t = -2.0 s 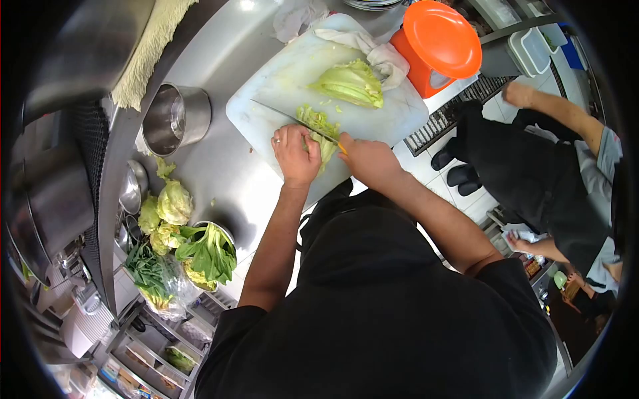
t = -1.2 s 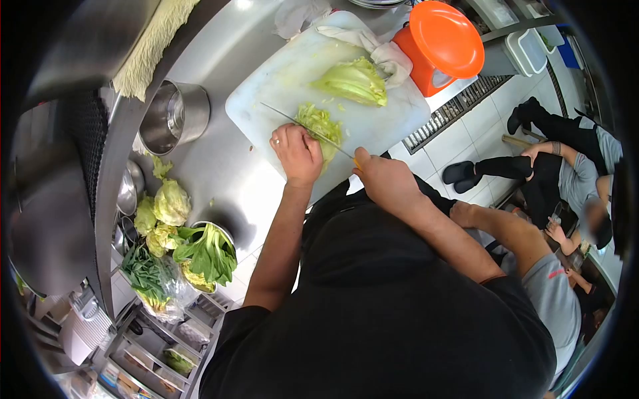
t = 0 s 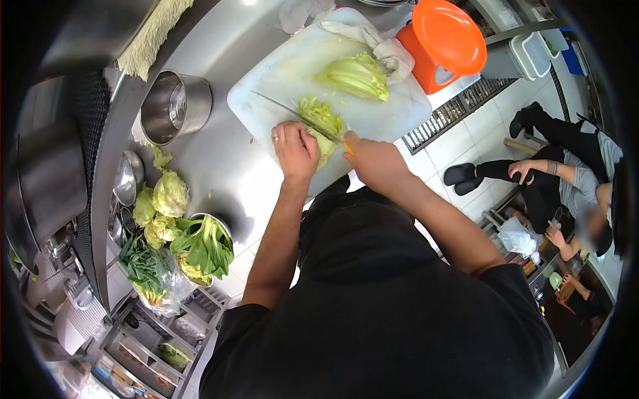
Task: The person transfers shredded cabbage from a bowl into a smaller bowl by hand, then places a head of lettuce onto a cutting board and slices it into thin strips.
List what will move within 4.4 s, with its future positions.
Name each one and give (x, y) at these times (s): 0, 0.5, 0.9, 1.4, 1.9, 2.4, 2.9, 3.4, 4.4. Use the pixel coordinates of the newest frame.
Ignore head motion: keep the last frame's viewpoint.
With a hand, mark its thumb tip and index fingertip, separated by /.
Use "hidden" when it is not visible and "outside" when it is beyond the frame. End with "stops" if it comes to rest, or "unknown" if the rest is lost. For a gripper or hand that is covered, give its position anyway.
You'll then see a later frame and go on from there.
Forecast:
knife with orange handle: (312, 125) (306, 127) (317, 137) (311, 132) (328, 149) (328, 150) (315, 138) (305, 136) (319, 151)
left hand: (304, 132)/(303, 129) (303, 133)/(301, 129) (303, 132)/(300, 129) (305, 150)/(302, 138) (307, 150)/(302, 138) (306, 149)/(300, 139) stops
right hand: (346, 154)/(355, 145) (337, 157)/(346, 148) (348, 172)/(357, 164) (341, 163)/(350, 153) (369, 190)/(378, 179) (370, 190)/(378, 180) (351, 173)/(361, 163) (338, 163)/(346, 153) (358, 188)/(368, 178)

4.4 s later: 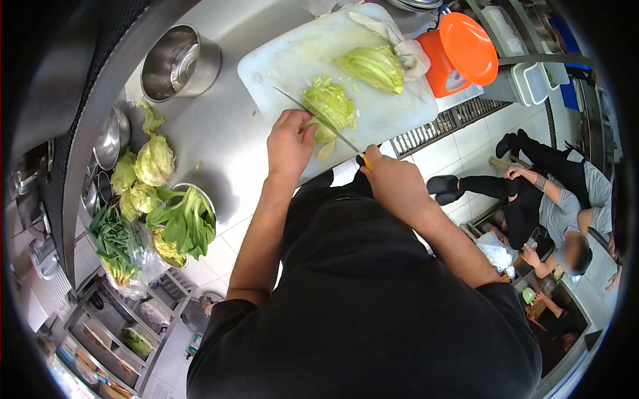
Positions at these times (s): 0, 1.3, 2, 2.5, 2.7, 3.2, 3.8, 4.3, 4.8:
knife with orange handle: (330, 130) (320, 123) (314, 115) (324, 131) (313, 119) (331, 115) (337, 120) (328, 112) (320, 110)
shredded lettuce portion: (327, 112) (327, 110) (330, 112) (328, 111) (328, 112) (340, 103) stops
right hand: (364, 172)/(376, 163) (353, 163)/(364, 151) (346, 154)/(355, 144) (356, 172)/(365, 165) (342, 158)/(351, 150) (360, 149)/(371, 138) (368, 162)/(379, 152) (361, 149)/(372, 138) (351, 148)/(362, 140)

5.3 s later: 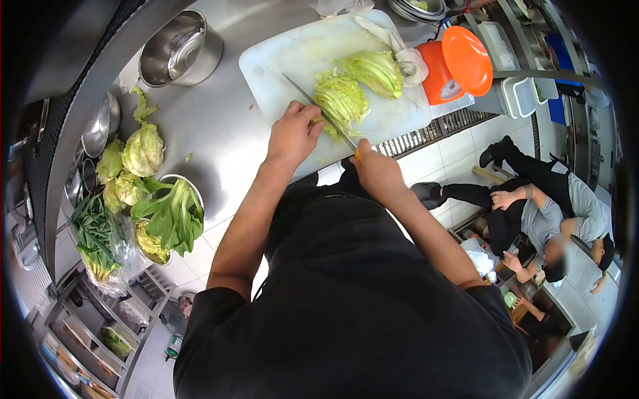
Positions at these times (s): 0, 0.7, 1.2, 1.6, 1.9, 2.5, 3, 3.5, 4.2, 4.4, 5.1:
knife with orange handle: (327, 118) (321, 111) (329, 121) (326, 114) (317, 110) (314, 112) (321, 123) (321, 123) (310, 119) (307, 115) (380, 139)
left hand: (321, 125)/(317, 117) (315, 125)/(317, 116) (316, 126)/(316, 118) (315, 126)/(314, 118) (315, 125)/(314, 118) (309, 124)/(310, 119) (307, 123)/(308, 119) (304, 122)/(306, 119) (303, 124)/(303, 122) (304, 124)/(304, 121) (367, 106)/(350, 77)
right hand: (354, 162)/(366, 155) (347, 153)/(359, 144) (357, 165)/(369, 159) (352, 153)/(364, 143) (341, 154)/(353, 145) (338, 153)/(350, 145) (350, 164)/(361, 154) (351, 163)/(363, 151) (335, 160)/(347, 151) (333, 152)/(345, 142) (388, 180)/(400, 177)

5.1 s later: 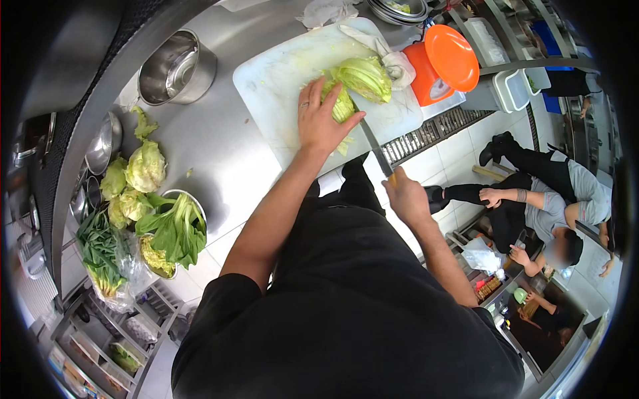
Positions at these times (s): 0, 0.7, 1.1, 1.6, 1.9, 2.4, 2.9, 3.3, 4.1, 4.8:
knife with orange handle: (373, 144) (329, 143) (214, 93) (366, 129) (367, 117) (354, 137) (349, 151) (322, 150) (329, 141) (420, 155)
shredded lettuce portion: (337, 103) (269, 85) (229, 88) (194, 94) (198, 110) stops
lettuce half: (364, 79) (364, 79) (364, 79) (364, 79) (364, 79) (364, 79) (364, 79) (364, 79) (364, 79) (349, 84)
round steel pot: (177, 69) (177, 69) (181, 81) (190, 114) stops
left hand: (358, 112)/(338, 85) (282, 80)/(270, 70) (166, 47)/(148, 45) (204, 108)/(192, 99) (257, 105)/(251, 89) (296, 119)/(287, 96) (336, 124)/(321, 95) (324, 117)/(320, 100) (204, 90)/(197, 88) (356, 88)/(351, 73)
right hand: (384, 183)/(396, 179) (346, 178)/(358, 165) (231, 121)/(247, 112) (392, 170)/(400, 163) (391, 154)/(397, 149) (375, 175)/(385, 171) (349, 184)/(361, 194) (318, 179)/(334, 176) (353, 179)/(362, 173) (416, 187)/(419, 195)

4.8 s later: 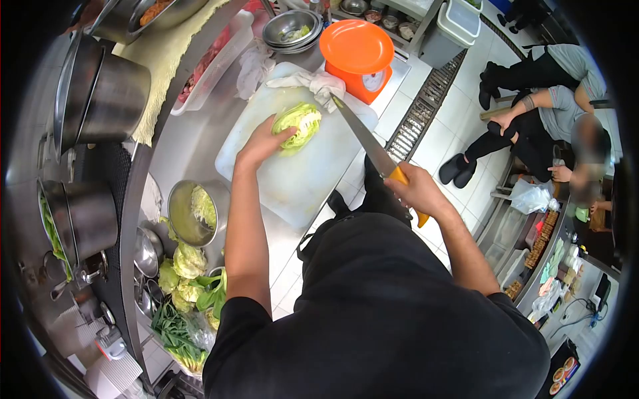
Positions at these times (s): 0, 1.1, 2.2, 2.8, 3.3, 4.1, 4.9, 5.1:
knife with orange handle: (375, 152) (327, 171) (322, 170) (324, 170) (327, 167) (330, 155) (329, 148) (330, 150)
lettuce half: (298, 127) (276, 148) (279, 145) (281, 144) (281, 143) (277, 141) (282, 137) (281, 137)
left hand: (296, 131)/(291, 118) (270, 152)/(267, 151) (276, 157)/(262, 146) (275, 156)/(262, 147) (274, 154)/(264, 146) (272, 146)/(266, 144) (276, 142)/(271, 141) (276, 142)/(271, 141)
right hand: (387, 182)/(397, 186) (361, 197)/(371, 186) (343, 189)/(355, 192) (357, 194)/(364, 181) (365, 191)/(367, 181) (377, 174)/(366, 159) (368, 175)/(358, 153) (367, 178)/(359, 157)

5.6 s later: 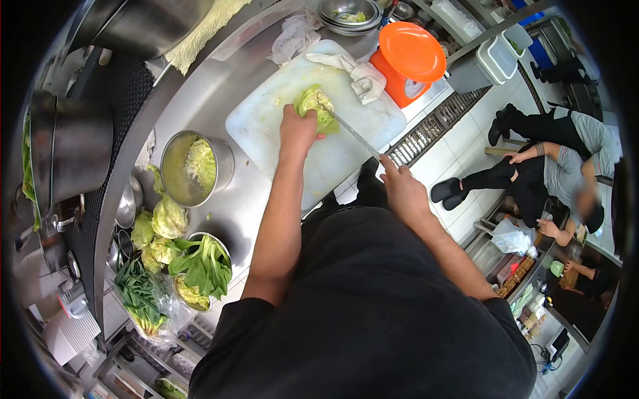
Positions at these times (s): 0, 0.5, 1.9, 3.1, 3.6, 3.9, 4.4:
knife with orange handle: (359, 139) (367, 140) (365, 142) (373, 145) (374, 145) (368, 144) (365, 148)
lettuce half: (316, 110) (309, 107) (309, 115) (313, 120) stops
left hand: (312, 111)/(304, 110) (302, 108)/(299, 105) (298, 110)/(295, 108) (312, 123)/(292, 92) (307, 121)/(290, 95) (307, 123)/(290, 96) (301, 117)/(287, 96)
right hand: (383, 177)/(384, 157) (387, 162)/(385, 157) (382, 161)/(387, 173) (394, 174)/(401, 176) (393, 176)/(399, 179) (388, 175)/(395, 177) (390, 182)/(398, 183)

